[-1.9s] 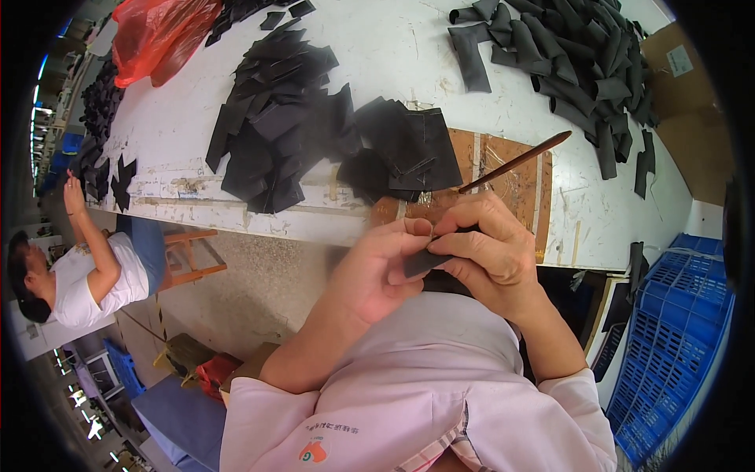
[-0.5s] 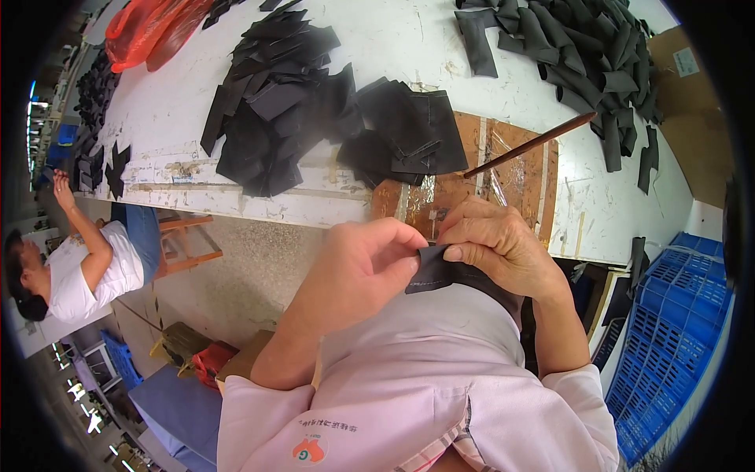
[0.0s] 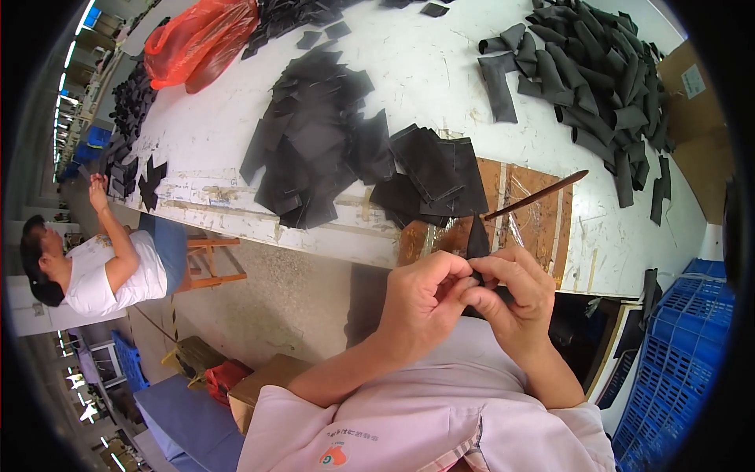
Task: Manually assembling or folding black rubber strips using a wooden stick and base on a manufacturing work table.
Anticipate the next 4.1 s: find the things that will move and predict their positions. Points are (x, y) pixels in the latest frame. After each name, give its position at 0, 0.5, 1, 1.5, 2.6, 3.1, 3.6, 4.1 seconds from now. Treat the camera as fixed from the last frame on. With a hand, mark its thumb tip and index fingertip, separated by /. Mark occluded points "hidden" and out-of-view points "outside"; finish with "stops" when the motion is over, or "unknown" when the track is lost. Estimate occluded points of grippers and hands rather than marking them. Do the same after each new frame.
black rubber sleeve piece: (478, 254) (460, 255) (471, 230) (502, 261) (510, 206) (497, 174) (527, 196) (504, 181)
left hand: (470, 281)/(464, 276) (451, 253)/(446, 239) (445, 234)/(449, 224) (492, 271)/(494, 234) (501, 194)/(497, 164) (499, 175)/(512, 156) (546, 209)/(546, 201) (495, 150)/(508, 146)
right hand: (468, 292)/(480, 262) (478, 258)/(482, 250) (477, 248)/(475, 259) (516, 249)/(515, 255) (525, 180)/(517, 202) (511, 218)/(537, 200) (507, 214)/(509, 209) (505, 218)/(526, 216)

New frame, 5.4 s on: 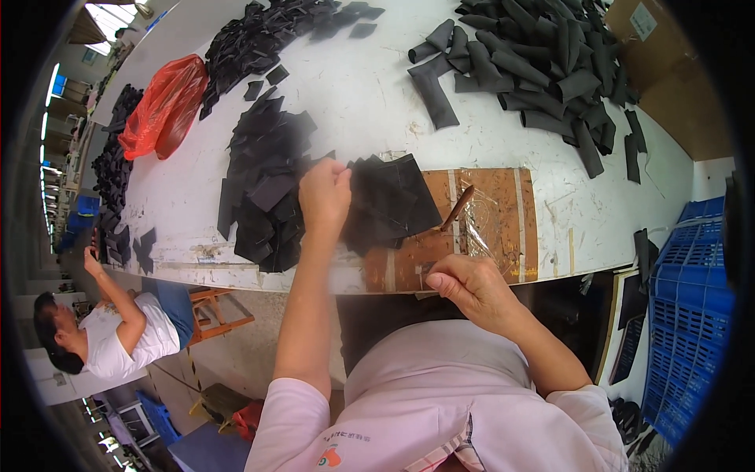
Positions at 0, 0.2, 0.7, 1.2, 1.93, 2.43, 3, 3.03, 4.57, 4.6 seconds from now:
black rubber sleeve piece: (368, 185) (351, 188) (393, 240) (406, 248) (406, 251) (409, 248) (406, 261) (405, 261) (441, 285) (442, 285)
left hand: (345, 171)/(336, 171) (307, 181)/(308, 183) (341, 253)/(354, 240) (380, 274)/(383, 271) (390, 274)/(395, 272) (395, 271)/(400, 261) (381, 260)/(381, 258) (380, 260)/(379, 258) (438, 312)/(449, 268) (439, 298)/(445, 265)
right hand: (434, 278)/(438, 280) (424, 277)/(428, 283) (382, 247)/(381, 243) (424, 259)/(417, 247) (423, 259)/(423, 246) (422, 265)/(423, 257) (422, 278)/(424, 265) (421, 281)/(424, 267) (452, 271)/(454, 276) (455, 269)/(457, 273)

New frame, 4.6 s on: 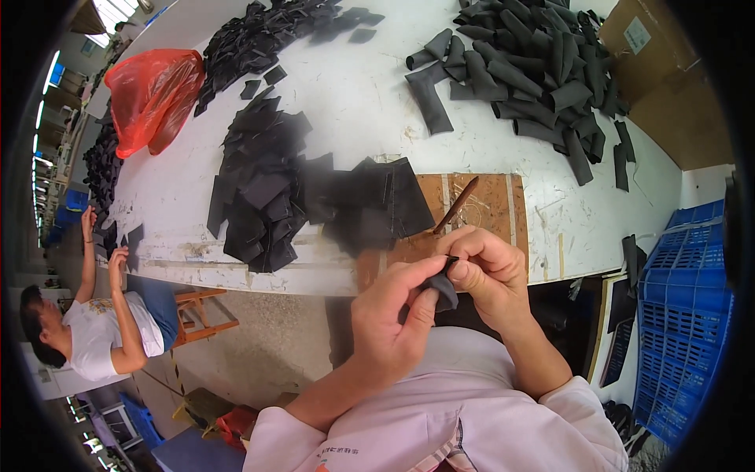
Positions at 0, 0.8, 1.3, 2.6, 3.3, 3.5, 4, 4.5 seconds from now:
black rubber sleeve piece: (439, 287) (443, 203) (443, 208) (428, 212) hidden hidden hidden hidden
left hand: (436, 300)/(442, 267) (412, 192)/(434, 173) (445, 203)/(430, 161) (399, 196)/(417, 189) (423, 232)/(423, 222) (421, 234)/(420, 226) (411, 238)/(414, 229) (414, 291)/(412, 286)
right hand: (452, 271)/(454, 275) (458, 180)/(459, 204) (448, 192)/(447, 213) (440, 239)/(466, 232) (512, 183)/(491, 207) (486, 226)/(473, 252) (467, 254)/(467, 259) (442, 297)/(455, 279)

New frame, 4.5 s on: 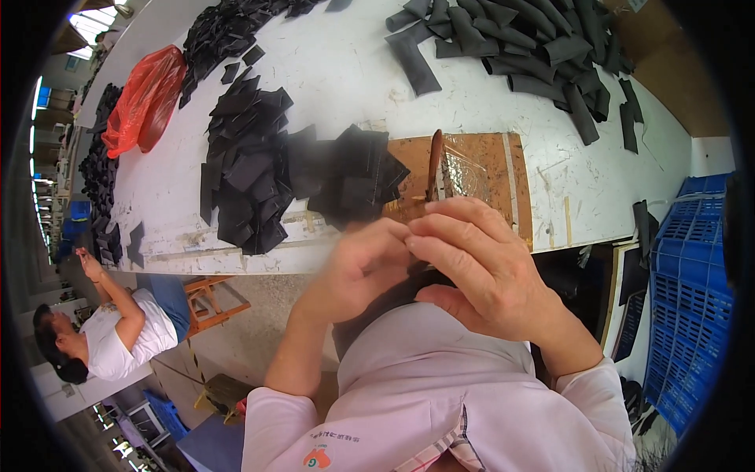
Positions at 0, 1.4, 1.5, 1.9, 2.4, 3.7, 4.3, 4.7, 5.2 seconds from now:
black rubber sleeve piece: (420, 274) (419, 302) (416, 298) (424, 220) (423, 220) (404, 301) (412, 323) (424, 245) (405, 339)
left hand: (400, 263)/(398, 258) (403, 295)/(412, 286) (405, 292)/(410, 284) (395, 262)/(392, 248) (408, 263)/(405, 255) (387, 298)/(391, 258) (396, 328)/(416, 278) (420, 252)/(414, 241) (379, 247)/(433, 180)
right hand: (427, 270)/(438, 250) (429, 293)/(428, 281) (424, 295)/(422, 282) (401, 282)/(415, 244) (402, 270)/(418, 246) (414, 279)/(415, 289) (429, 279)/(427, 284) (439, 251)/(445, 249) (454, 207)/(460, 228)

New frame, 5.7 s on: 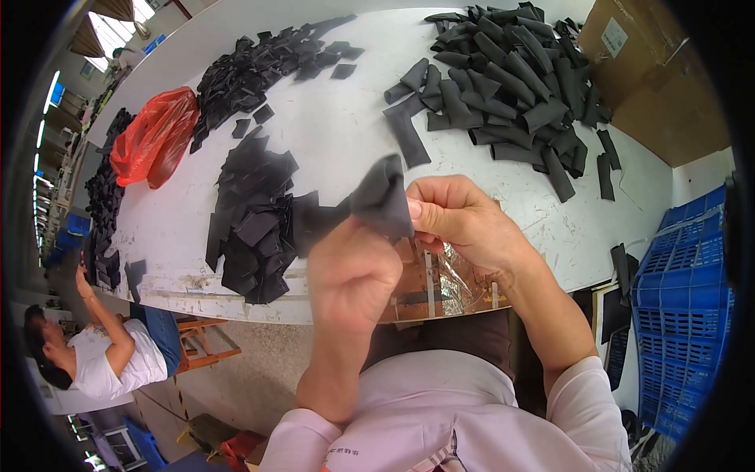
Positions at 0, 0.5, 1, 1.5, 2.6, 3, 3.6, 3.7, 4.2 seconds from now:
black rubber sleeve piece: (383, 198) (433, 263) (434, 241) (409, 236) (429, 241) (389, 241) (397, 227) (529, 60) hidden
left hand: (357, 211)/(374, 185) (416, 255)/(404, 207) (417, 242)/(417, 222) (423, 244)/(420, 231) (428, 246)/(430, 226) (338, 243)/(356, 231) (361, 221)/(363, 210) (352, 226)/(351, 213) (344, 229)/(340, 221)
right hand: (408, 200)/(419, 229) (413, 228)/(423, 245) (430, 223)/(431, 223) (418, 270)/(440, 254) (420, 266)/(428, 250) (421, 261)/(437, 252) (435, 235)/(449, 238) (500, 112)/(467, 139) (432, 280)/(424, 296)

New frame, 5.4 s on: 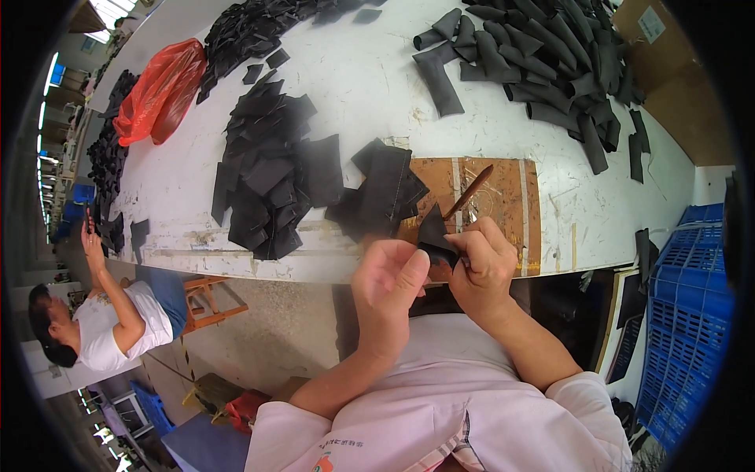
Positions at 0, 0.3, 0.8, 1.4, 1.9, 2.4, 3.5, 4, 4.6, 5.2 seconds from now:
black rubber sleeve piece: (435, 236) (428, 246) (416, 230) (422, 213) (411, 221) (433, 267) (432, 145) (459, 201) (446, 201) (450, 193)
left hand: (419, 260)/(416, 250) (413, 249)/(415, 247) (405, 255)/(399, 245) (402, 249)/(394, 235) (402, 265)/(386, 238) (424, 287)/(417, 237) (400, 146)/(415, 118) (433, 206)/(434, 177) (430, 196)/(431, 171) (437, 201)/(441, 184)
right hand: (452, 248)/(454, 244) (452, 260)/(454, 248) (428, 260)/(433, 251) (434, 258)/(436, 264) (422, 254)/(431, 262) (443, 260)/(449, 263) (456, 134)/(462, 177) (457, 180)/(460, 203) (455, 176)/(453, 202) (450, 217)/(474, 205)

